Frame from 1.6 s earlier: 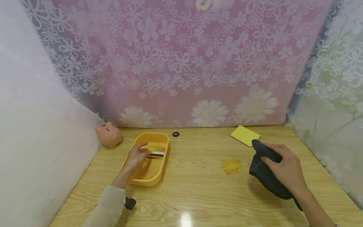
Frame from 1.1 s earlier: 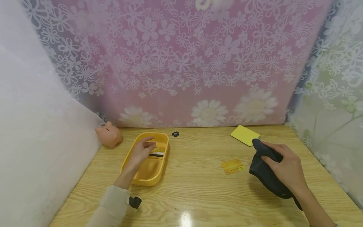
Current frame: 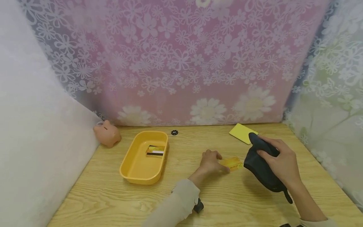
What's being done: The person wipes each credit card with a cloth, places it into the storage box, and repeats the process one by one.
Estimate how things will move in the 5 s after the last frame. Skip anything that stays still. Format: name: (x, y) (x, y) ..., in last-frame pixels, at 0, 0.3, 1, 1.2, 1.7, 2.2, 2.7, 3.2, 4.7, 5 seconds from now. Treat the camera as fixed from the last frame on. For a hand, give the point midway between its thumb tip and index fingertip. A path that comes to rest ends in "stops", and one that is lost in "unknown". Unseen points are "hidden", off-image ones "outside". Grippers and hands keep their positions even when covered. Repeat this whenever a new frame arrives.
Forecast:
yellow credit card: (231, 164) (231, 164) (231, 164) (231, 165) (221, 149) (203, 142) (204, 145) (199, 151) (200, 151) (202, 151)
dark gray cloth: (262, 165) (260, 164) (260, 165) (259, 165) (250, 165) (229, 168) (204, 174) (218, 169) (218, 170) (230, 171)
left hand: (229, 164) (229, 166) (229, 164) (228, 162) (217, 146) (198, 143) (199, 150) stops
right hand: (261, 143) (259, 142) (258, 143) (257, 144) (248, 145) (226, 148) (201, 156) (215, 150) (215, 152) (228, 151)

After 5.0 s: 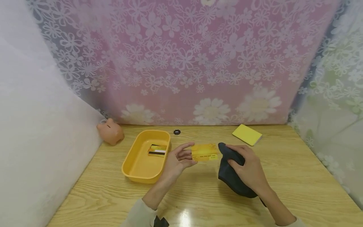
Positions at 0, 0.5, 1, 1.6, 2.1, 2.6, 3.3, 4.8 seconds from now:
dark gray cloth: (233, 172) (225, 174) (213, 177) (234, 174) (235, 172) (236, 171) (236, 169) (217, 174)
right hand: (231, 152) (222, 155) (209, 159) (232, 153) (234, 151) (235, 150) (236, 149) (214, 154)

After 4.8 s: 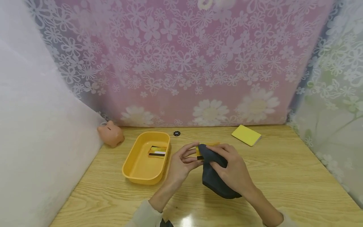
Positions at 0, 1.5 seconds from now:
dark gray cloth: (216, 173) (209, 177)
right hand: (212, 154) (205, 157)

